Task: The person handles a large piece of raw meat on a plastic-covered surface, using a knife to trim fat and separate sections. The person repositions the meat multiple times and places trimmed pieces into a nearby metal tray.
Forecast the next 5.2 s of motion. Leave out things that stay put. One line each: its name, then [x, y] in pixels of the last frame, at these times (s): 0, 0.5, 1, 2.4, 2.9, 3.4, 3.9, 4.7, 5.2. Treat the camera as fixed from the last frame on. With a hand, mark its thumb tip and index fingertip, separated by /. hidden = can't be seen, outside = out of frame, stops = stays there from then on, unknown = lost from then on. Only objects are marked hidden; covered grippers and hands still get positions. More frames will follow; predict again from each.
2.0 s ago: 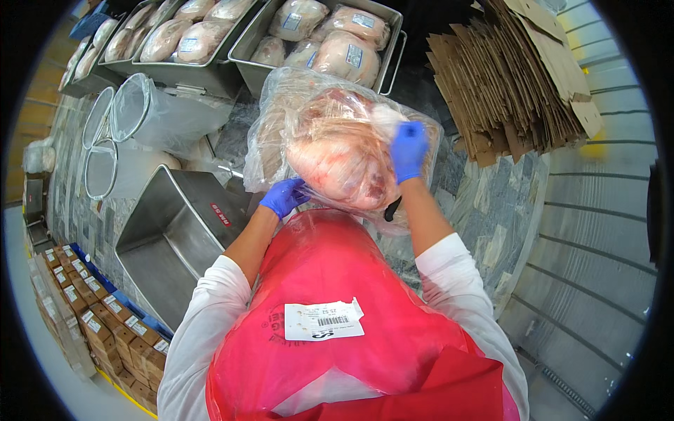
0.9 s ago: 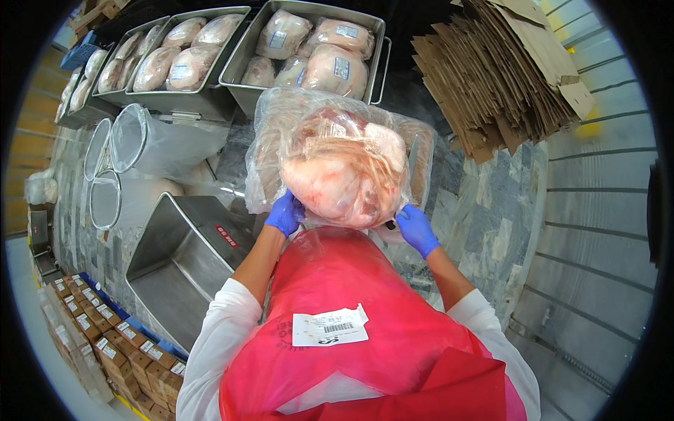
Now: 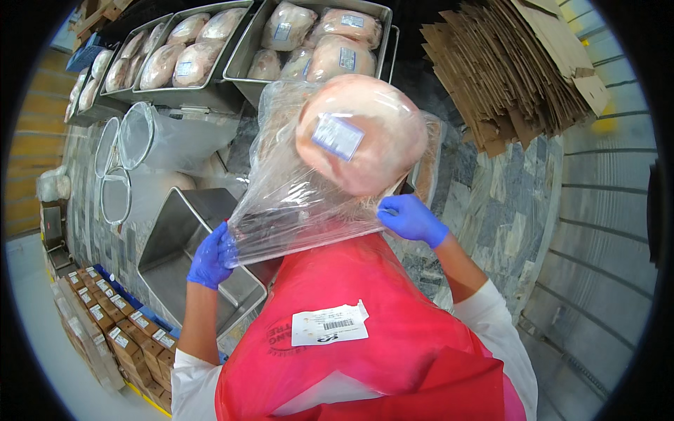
large raw pork leg: [361, 134] [370, 133] [371, 129] [376, 134] [328, 163] [365, 135] [360, 142] [372, 144] [363, 143]
clear plastic meat wrap: [316, 200] [324, 169] [331, 158] [357, 143] [311, 174] [299, 180] [275, 186] [360, 172] [332, 135]
left hand: [226, 224]/[225, 235] [303, 226]/[306, 204] [309, 165]/[323, 162] [329, 144]/[340, 140] [282, 160]/[299, 156] [222, 190]/[237, 186] [167, 210]/[179, 201] [335, 123]/[331, 95] [270, 90]/[262, 92]
right hand: [379, 216]/[384, 216] [300, 214]/[306, 214] [374, 132]/[379, 114] [425, 136]/[436, 133] [381, 164]/[388, 166] [416, 120]/[396, 121] [391, 158]/[399, 133] [399, 239]/[402, 237] [393, 182]/[399, 170]

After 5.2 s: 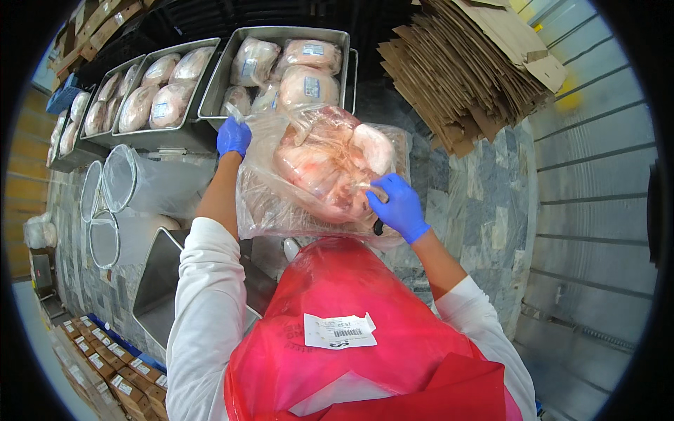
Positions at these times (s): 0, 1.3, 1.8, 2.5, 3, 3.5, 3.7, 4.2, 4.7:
large raw pork leg: [335, 163] [332, 164] [334, 165] [331, 165] [331, 165] [294, 201] [284, 204] [313, 157] [321, 157]
clear plastic meat wrap: [305, 160] [295, 174] [312, 188] [317, 192] [318, 190] [280, 224] [272, 224] [264, 216] [276, 202]
left hand: [242, 124]/[235, 128] [248, 204]/[247, 199] [286, 202]/[291, 205] [312, 213]/[315, 211] [303, 208]/[310, 212] [244, 226]/[247, 234] [236, 194]/[233, 207] [204, 236]/[206, 238] [242, 206]/[252, 207]
right hand: [369, 194]/[372, 182] [386, 186]/[393, 171] [384, 176]/[391, 171] [365, 146]/[388, 130] [365, 149]/[388, 133] [336, 193]/[353, 184] [329, 192]/[320, 195] [367, 131]/[353, 136] [364, 159]/[377, 144]

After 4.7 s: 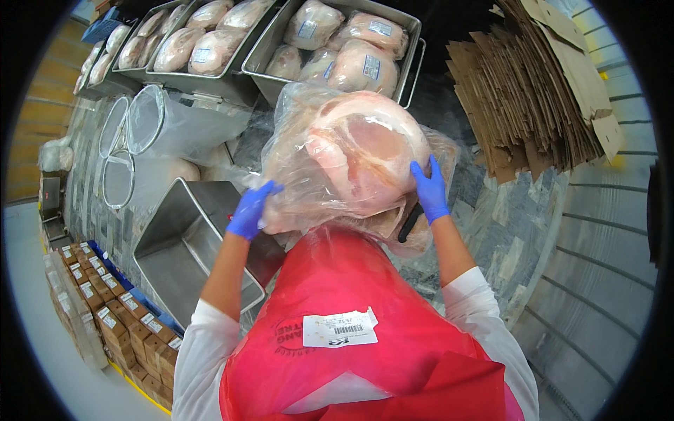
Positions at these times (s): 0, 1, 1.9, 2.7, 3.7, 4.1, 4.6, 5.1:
large raw pork leg: [366, 149] [358, 156] [380, 159] [385, 159] [373, 162] [369, 160] [377, 164] [377, 164]
clear plastic meat wrap: [307, 184] [314, 173] [268, 176] [348, 160] [330, 165] [350, 184] [347, 200] [360, 199]
left hand: [270, 181]/[280, 182] [281, 159]/[286, 162] [127, 203]/[136, 197] [333, 132]/[317, 122] [275, 163]/[274, 164] [327, 188]/[331, 187] [275, 223]/[272, 218] [331, 188]/[348, 197]
right hand: [410, 164]/[426, 150] [408, 157]/[414, 155] [418, 155]/[425, 142] [385, 208]/[385, 205] [417, 188]/[428, 175] [391, 147]/[398, 150] [448, 175]/[447, 177] [387, 227]/[384, 217]

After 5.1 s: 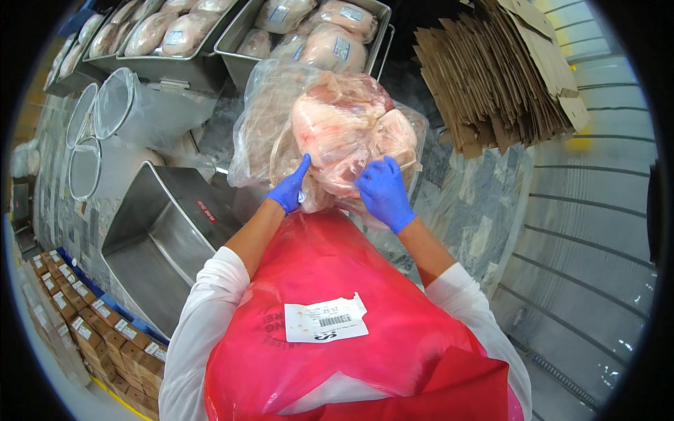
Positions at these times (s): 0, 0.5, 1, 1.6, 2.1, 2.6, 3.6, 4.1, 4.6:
large raw pork leg: [351, 134] [351, 133] [345, 137] [353, 134] [346, 137] [344, 139] [354, 139] [343, 140] [306, 146]
clear plastic meat wrap: [335, 168] [313, 167] [312, 152] [317, 157] [335, 172] [321, 163] [332, 173] [320, 166] [272, 168]
left hand: [305, 160]/[321, 170] [270, 175]/[277, 174] [288, 150]/[297, 153] [273, 143]/[284, 140] [293, 167]/[298, 169] [282, 153]/[291, 154] [289, 145]/[295, 145] [285, 153]/[294, 152] [242, 144]/[246, 145]
right hand: [365, 194]/[360, 183] [356, 146]/[357, 131] [342, 71]/[346, 71] [396, 165]/[409, 157] [379, 195]/[377, 196] [405, 178]/[409, 182] [396, 195]/[401, 183] [387, 147]/[398, 139] [358, 144]/[342, 146]

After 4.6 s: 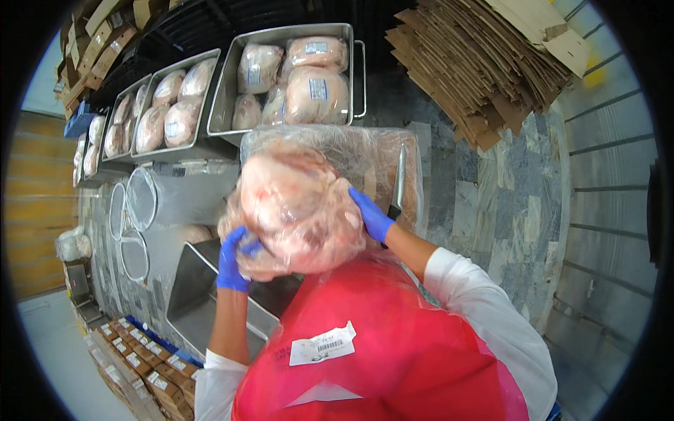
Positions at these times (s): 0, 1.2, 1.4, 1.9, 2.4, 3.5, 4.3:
large raw pork leg: [301, 208] [332, 194] [334, 193] [334, 195] [336, 194] [340, 195] [310, 225]
clear plastic meat wrap: [276, 237] [278, 210] [289, 213] [282, 174] [292, 188] [295, 206] [278, 272]
left hand: [244, 226]/[249, 224] [278, 216]/[271, 205] [291, 197]/[280, 189] [267, 166]/[269, 164] [294, 183]/[299, 187] [290, 190]/[295, 190] [268, 252]/[275, 246]
right hand: [351, 189]/[341, 192] [364, 204]/[389, 176] [355, 211]/[384, 174] [363, 210]/[386, 168] [369, 203]/[381, 157] [377, 214]/[391, 199] [349, 218]/[365, 200]

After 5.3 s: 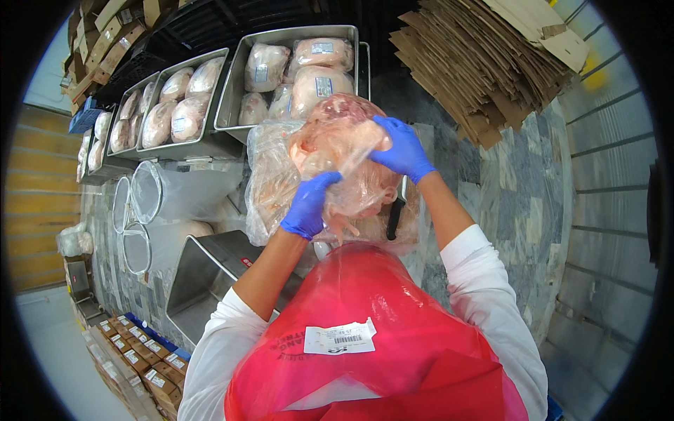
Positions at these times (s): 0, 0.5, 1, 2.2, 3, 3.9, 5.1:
large raw pork leg: [342, 153] [352, 169] [364, 168] [358, 175] stops
clear plastic meat wrap: [348, 179] [339, 198] [343, 189] [338, 176] [327, 173] [342, 168] [351, 170]
left hand: [336, 176]/[343, 174] [327, 197]/[324, 189] [348, 152]/[338, 152] [315, 191]/[315, 181] [288, 139]/[296, 136] [325, 193]/[322, 176] [320, 190]/[316, 175]
right hand: [369, 151]/[377, 118] [367, 195]/[365, 194] [350, 233]/[354, 227] [388, 196]/[393, 173] [387, 173]/[382, 174] [371, 164]/[368, 164] [401, 159]/[398, 169]

